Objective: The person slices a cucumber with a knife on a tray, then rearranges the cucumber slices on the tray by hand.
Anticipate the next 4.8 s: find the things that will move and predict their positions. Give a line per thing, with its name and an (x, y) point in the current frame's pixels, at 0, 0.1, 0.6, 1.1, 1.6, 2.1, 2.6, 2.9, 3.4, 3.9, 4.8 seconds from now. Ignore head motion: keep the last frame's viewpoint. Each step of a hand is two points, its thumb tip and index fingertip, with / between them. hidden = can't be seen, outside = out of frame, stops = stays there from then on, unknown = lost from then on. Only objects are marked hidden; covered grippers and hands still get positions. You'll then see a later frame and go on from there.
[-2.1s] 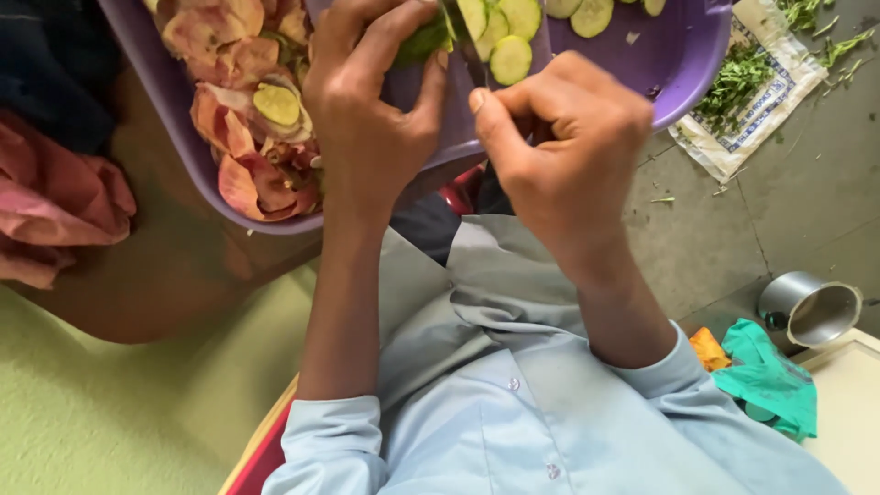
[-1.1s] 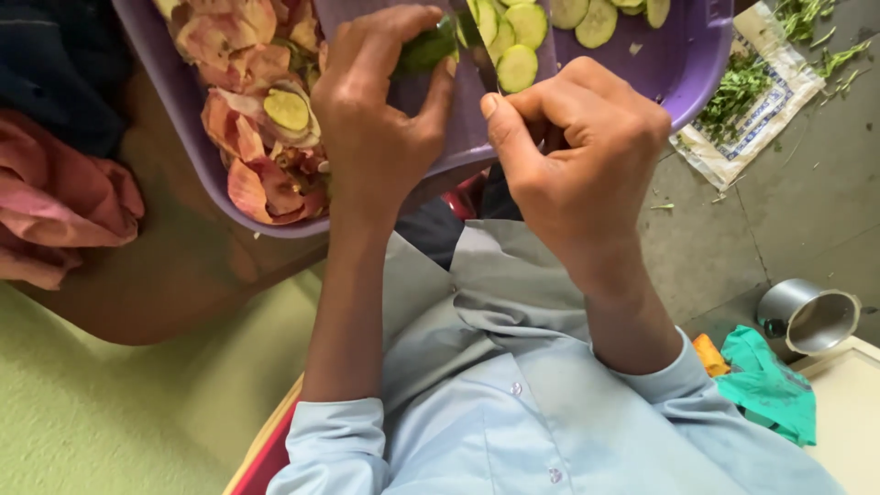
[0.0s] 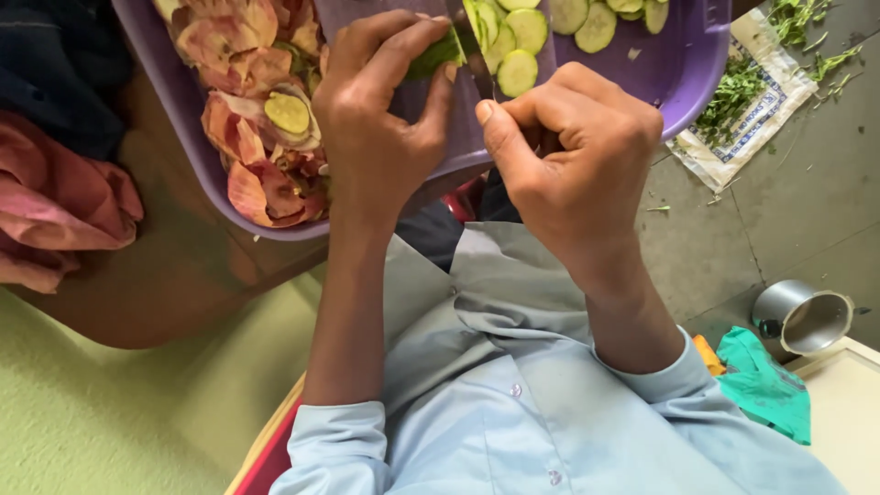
small kitchen knife: (476, 62) (474, 68) (470, 85) (472, 72) (464, 82) (469, 76) (461, 79) (467, 65) (460, 87) (473, 64) (468, 75)
right hand: (489, 99)/(508, 122) (487, 109)/(504, 125) (476, 121)/(489, 128) (481, 108)/(499, 121) (470, 119)/(485, 132) (476, 111)/(494, 129) (472, 110)/(491, 123) (480, 102)/(498, 119) (462, 119)/(475, 131) (482, 100)/(500, 118) (477, 111)/(495, 128)

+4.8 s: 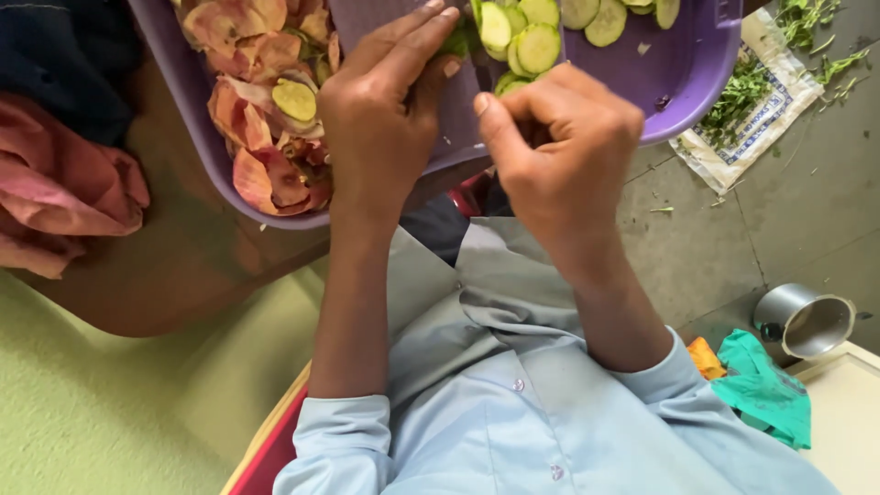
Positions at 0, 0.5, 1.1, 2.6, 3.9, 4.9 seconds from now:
small kitchen knife: (478, 62) (472, 70) (480, 61) (464, 79) (463, 68) (470, 65)
green cucumber: (455, 41) (453, 44) (446, 42) (438, 46) (438, 54) (441, 53)
left hand: (444, 56)/(447, 12) (437, 60)/(446, 5) (441, 52)/(432, 20) (433, 54)/(431, 23) (438, 61)/(440, 24) (428, 65)/(435, 27)
right hand: (486, 99)/(504, 117) (478, 108)/(493, 127) (490, 102)/(508, 126) (468, 113)/(482, 127) (466, 111)/(488, 133) (478, 108)/(496, 126)

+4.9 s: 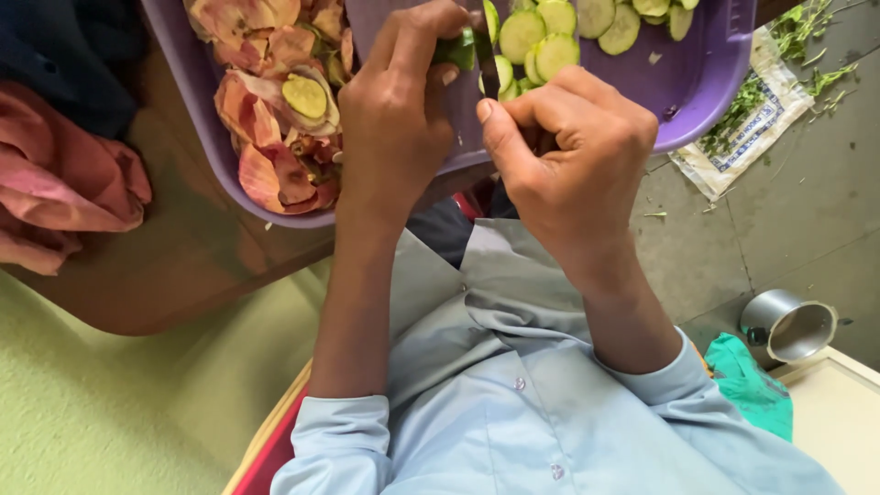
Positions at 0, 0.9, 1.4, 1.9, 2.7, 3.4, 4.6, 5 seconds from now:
small kitchen knife: (487, 63) (491, 64) (473, 80) (479, 70) (482, 70) (475, 90) (478, 74) (471, 74)
left hand: (442, 62)/(454, 23) (451, 53)/(449, 20) (450, 50)/(451, 19) (451, 57)/(447, 15) (452, 63)/(451, 26) (456, 53)/(455, 26) (447, 64)/(448, 6) (448, 63)/(437, 7)
right hand: (494, 107)/(511, 125) (497, 108)/(516, 124) (477, 114)/(490, 128) (482, 115)/(499, 133) (485, 115)/(502, 128) (474, 121)/(491, 138) (483, 113)/(497, 128) (470, 116)/(490, 132)

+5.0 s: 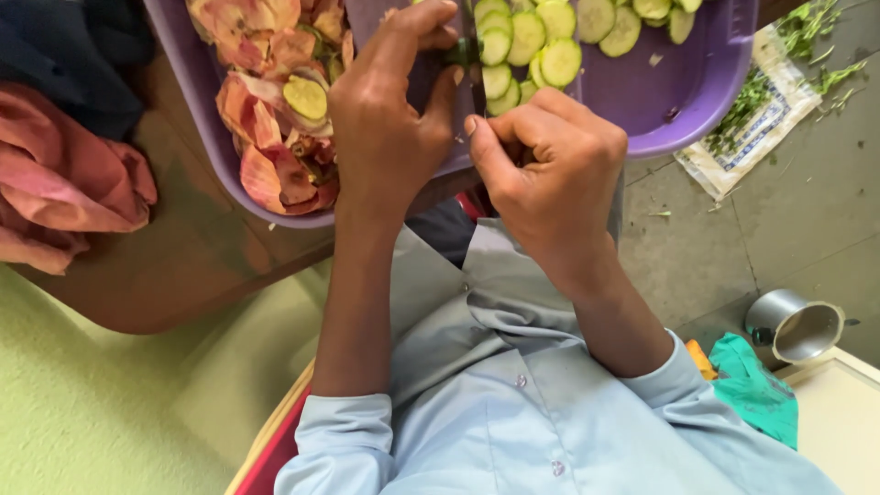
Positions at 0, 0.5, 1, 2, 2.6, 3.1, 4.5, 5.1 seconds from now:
small kitchen knife: (474, 77) (470, 81) (477, 77) (473, 88) (482, 79) (487, 85) (495, 59) (497, 85)
green cucumber: (458, 52) (454, 57) (462, 51) (463, 58) (465, 55) (471, 53) (457, 59) (430, 82)
left hand: (452, 67)/(441, 12) (449, 69)/(443, 22) (449, 66)/(449, 10) (450, 62)/outside (454, 62)/(444, 0) (460, 66)/(447, 16) (459, 74)/(449, 28) (254, 82)/(222, 45)
right hand: (474, 119)/(493, 134) (475, 120)/(491, 136) (479, 121)/(493, 135) (474, 120)/(491, 138) (483, 123)/(500, 141) (492, 124)/(507, 144) (503, 112)/(516, 129) (486, 133)/(500, 142)

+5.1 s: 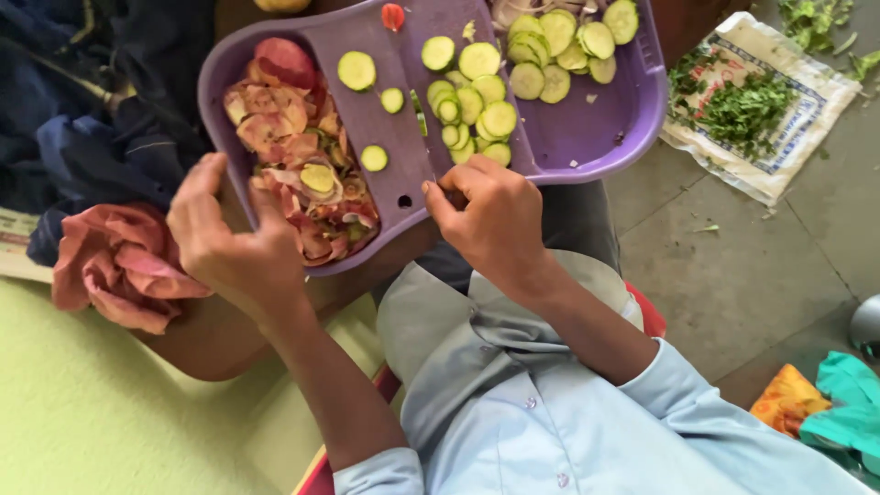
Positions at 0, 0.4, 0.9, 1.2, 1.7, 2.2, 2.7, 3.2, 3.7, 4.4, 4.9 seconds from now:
small kitchen knife: (426, 148) (444, 152) (519, 147) (530, 149) (531, 159) (529, 158) hidden hidden hidden hidden hidden
large cucumber slice: (356, 70) (356, 70) (356, 70) (356, 70) (338, 75) (368, 113) (563, 152) (564, 79) hidden hidden hidden
small cucumber end piece: (392, 100) (392, 100) (392, 100) (371, 111) (326, 99) (327, 106) (329, 120) hidden hidden hidden hidden
handful of cucumber slices: (484, 94) (484, 94) (484, 94) (484, 94) (484, 94) (484, 94) (484, 94) (484, 94) (484, 94) (484, 94) (515, 46)
left hand: (251, 184)/(225, 166) (390, 180)/(380, 142) (402, 121)/(394, 72) (393, 115)/(384, 75) (363, 99)/(356, 38) (384, 130)/(396, 89) (524, 188)/(533, 159) (356, 100)/(340, 68) (340, 115)/(350, 68) (369, 125)/(373, 81) (408, 130)/(397, 93)
right hand: (426, 185)/(442, 190) (455, 182)/(466, 173) (527, 177)/(533, 172) (542, 183)/(547, 179) (561, 177)/(563, 176) (545, 184)/(549, 182) (593, 133)/(556, 128) (544, 85)/(537, 71) unknown

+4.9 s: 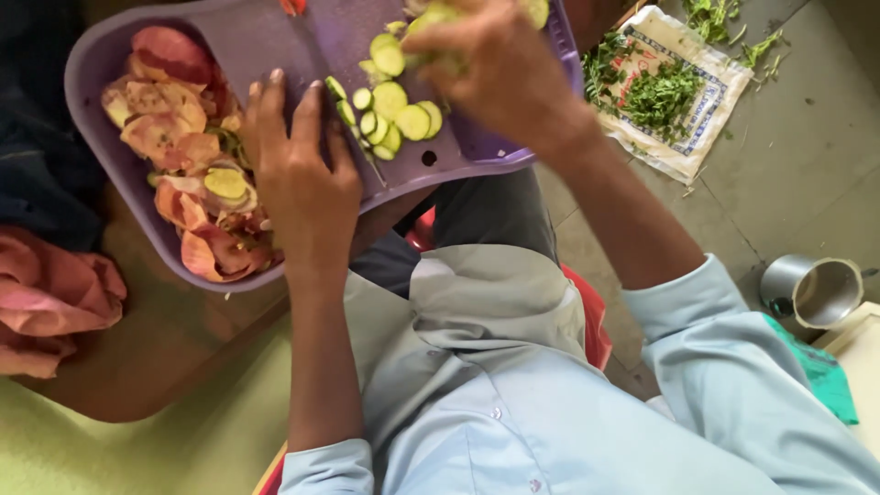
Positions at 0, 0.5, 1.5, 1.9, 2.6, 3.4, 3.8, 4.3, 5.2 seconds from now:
small cucumber end piece: hidden hidden (262, 129) (278, 139) (309, 159) (299, 181) hidden hidden hidden
handful of cucumber slices: (437, 30) (505, 25) (508, 34) stops
bunch of thin cucumber slices: (355, 113) (355, 113) (438, 64) hidden hidden hidden hidden hidden hidden
small cucumber slice: hidden (469, 127) (469, 127) (469, 127) (469, 127) (469, 127) (469, 108) hidden hidden
overlapping cucumber slices: hidden (514, 116) (514, 116) (514, 116) (488, 131) (499, 123) (491, 131) hidden hidden
left hand: (329, 125)/(310, 83) (300, 129)/(282, 77) (281, 126)/(271, 85) (296, 138)/(286, 85) (325, 159)/(313, 128) (323, 174)/(318, 151) stops
right hand: (428, 71)/(407, 45) (477, 27)/(486, 16) (437, 75)/(441, 62) (570, 5)/(587, 34) (471, 134)/(463, 96) (484, 147)/(486, 119) (481, 104)/(472, 85) (544, 13)/(541, 14) (445, 112)/(433, 83)

